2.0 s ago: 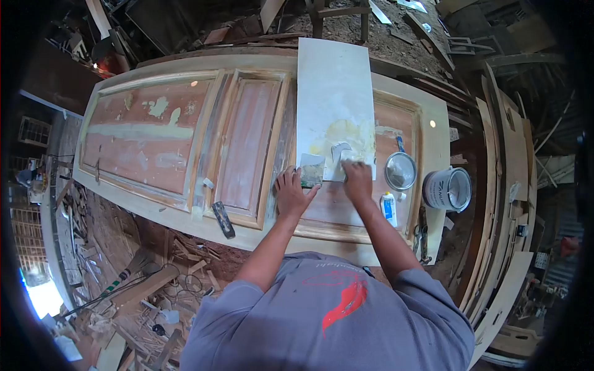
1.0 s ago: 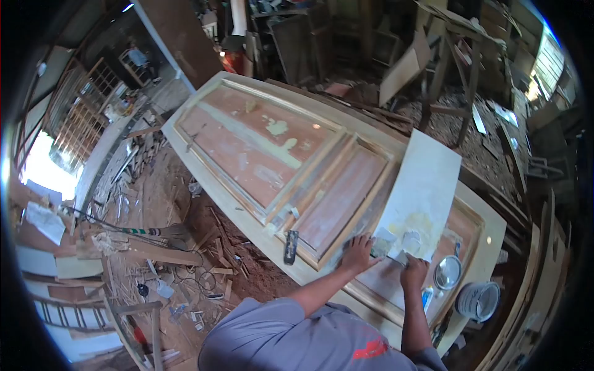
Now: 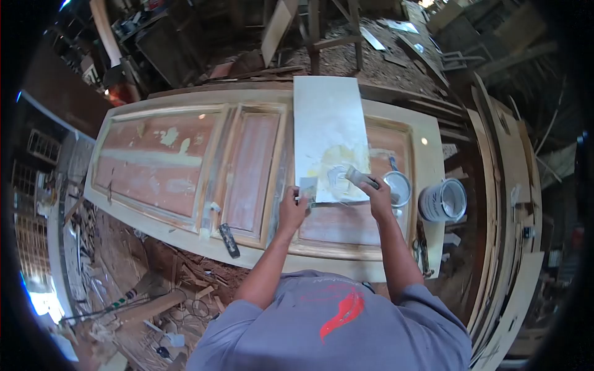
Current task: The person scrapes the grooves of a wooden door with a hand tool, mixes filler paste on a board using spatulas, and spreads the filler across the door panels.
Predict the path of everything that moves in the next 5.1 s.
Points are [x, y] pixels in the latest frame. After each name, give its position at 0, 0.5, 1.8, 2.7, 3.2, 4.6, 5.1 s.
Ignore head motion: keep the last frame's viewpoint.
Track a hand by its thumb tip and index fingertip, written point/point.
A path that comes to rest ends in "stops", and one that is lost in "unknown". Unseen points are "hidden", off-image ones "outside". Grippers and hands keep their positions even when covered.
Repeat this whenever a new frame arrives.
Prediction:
wide metal scraper blade: [307, 190] [330, 202] [331, 201] [337, 202] [365, 196] [345, 188] [341, 177]
narrow putty knife with dark handle: [360, 178] [359, 178] [369, 184] [364, 231] [360, 228] stops
left hand: [309, 196]/[302, 192] [324, 200]/[327, 189] [331, 192]/[335, 183] [330, 199]/[326, 188] [331, 210]/[319, 203] [322, 202]/[307, 183] [321, 201]/[306, 183]
right hand: [363, 184]/[364, 177] [361, 188]/[358, 174] [375, 185]/[367, 180] [369, 230]/[372, 222] [363, 205]/[364, 197] [359, 186]/[350, 179] [353, 175]/[346, 169]

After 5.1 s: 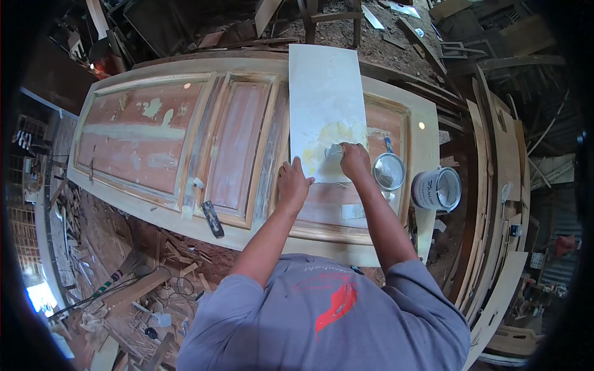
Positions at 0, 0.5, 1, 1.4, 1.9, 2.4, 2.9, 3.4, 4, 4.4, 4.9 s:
wide metal scraper blade: [335, 155] [334, 159] [326, 158] [332, 166] [326, 162] [342, 163] [339, 176] [328, 168] [337, 159] [332, 167] [337, 159]
right hand: [347, 154]/[341, 147] [347, 167]/[339, 156] [340, 156]/[331, 148] [343, 165]/[335, 156] [341, 160]/[330, 154] [354, 162]/[349, 158] [344, 188]/[336, 177] [339, 171]/[338, 169] [349, 158]/[343, 152] [345, 166]/[338, 159] [351, 157]/[347, 153]

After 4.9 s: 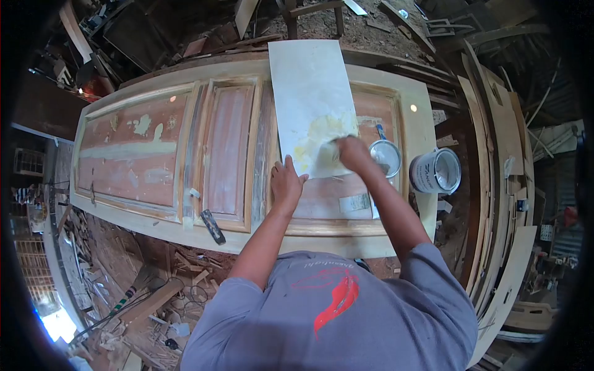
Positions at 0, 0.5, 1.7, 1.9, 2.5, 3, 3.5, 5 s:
wide metal scraper blade: [328, 153] [325, 152] [333, 168] [333, 157] [320, 157] [321, 152] [328, 152] [327, 152]
right hand: [342, 149]/[337, 146] [332, 156]/[327, 148] [343, 168]/[340, 166] [342, 158]/[340, 154] [334, 155]/[325, 145] [335, 146]/[325, 139] [342, 148]/[331, 142] [338, 158]/[328, 153]

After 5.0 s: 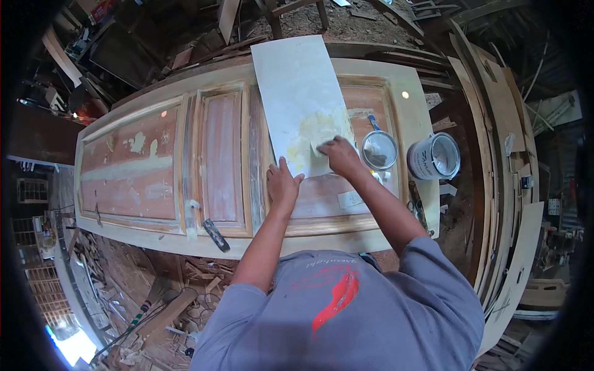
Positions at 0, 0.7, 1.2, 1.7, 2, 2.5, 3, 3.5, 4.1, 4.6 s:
wide metal scraper blade: [319, 150] [336, 146] [313, 166] [311, 157] [315, 165] [313, 154] [340, 162] [303, 157] [322, 166] [333, 171]
left hand: [301, 177]/[282, 159] [301, 177]/[282, 160] [301, 177]/[281, 159] [301, 177]/[281, 159] [300, 177]/[281, 160] [300, 177]/[281, 159] [301, 177]/[281, 159] [299, 177]/[281, 160] [298, 179]/[277, 161] [255, 206]/[250, 196]
right hand: [331, 155]/[321, 150] [346, 149]/[341, 141] [326, 163]/[318, 156] [316, 160]/[315, 159] [325, 173]/[316, 163] [315, 158]/[314, 154] [352, 163]/[347, 159] [312, 157]/[307, 148] [333, 168]/[325, 158] [331, 173]/[340, 171]

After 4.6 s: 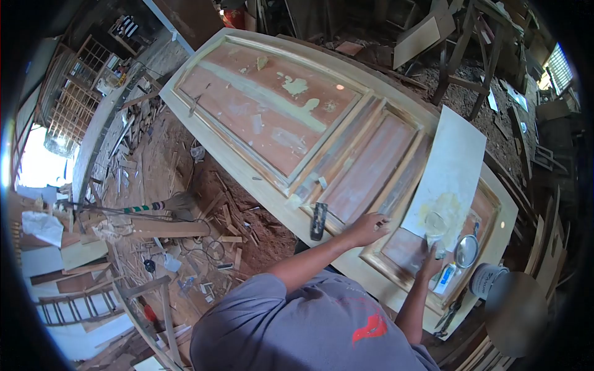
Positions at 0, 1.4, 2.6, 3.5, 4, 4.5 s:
dark rectangular hand tool: [318, 221] [327, 199] [360, 239] [367, 238] stops
small brush with yellow bristles: [262, 62] [262, 62] [262, 62] [262, 62] [262, 62] [202, 62]
left hand: [388, 230]/[386, 218] [298, 204]/[300, 201] [302, 252]/[301, 241] [209, 153]/[210, 151] [196, 131]/[197, 129] [188, 98]/[187, 96]
right hand: [435, 244]/[438, 246] [317, 190]/[324, 191] [353, 244]/[367, 232] [257, 170]/[259, 163] [254, 67]/[263, 64] [205, 61]/[201, 58]

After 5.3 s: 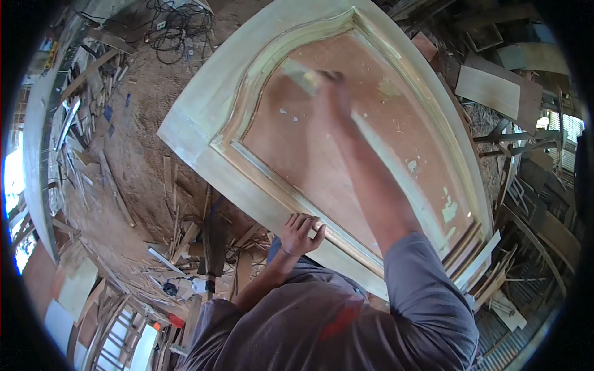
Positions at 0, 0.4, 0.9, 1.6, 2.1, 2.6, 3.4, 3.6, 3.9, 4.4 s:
small brush with yellow bristles: [315, 79] [288, 88] [339, 217] [395, 252] [405, 271] [381, 259] [413, 247] [410, 268] [406, 284] [428, 276]
left hand: [323, 225]/[318, 220] [322, 226]/[316, 219] [323, 227]/[319, 221] [331, 228]/[326, 222] [368, 251]/[364, 244] [371, 251]/[369, 242] stops
right hand: [311, 93]/[310, 82] [280, 103]/[277, 105] [354, 231]/[350, 225] [400, 260]/[396, 253] [402, 277]/[402, 270] [383, 268]/[382, 264] [412, 255]/[414, 250] [417, 272]/[416, 267] [415, 284]/[412, 279] [432, 281]/[430, 277]

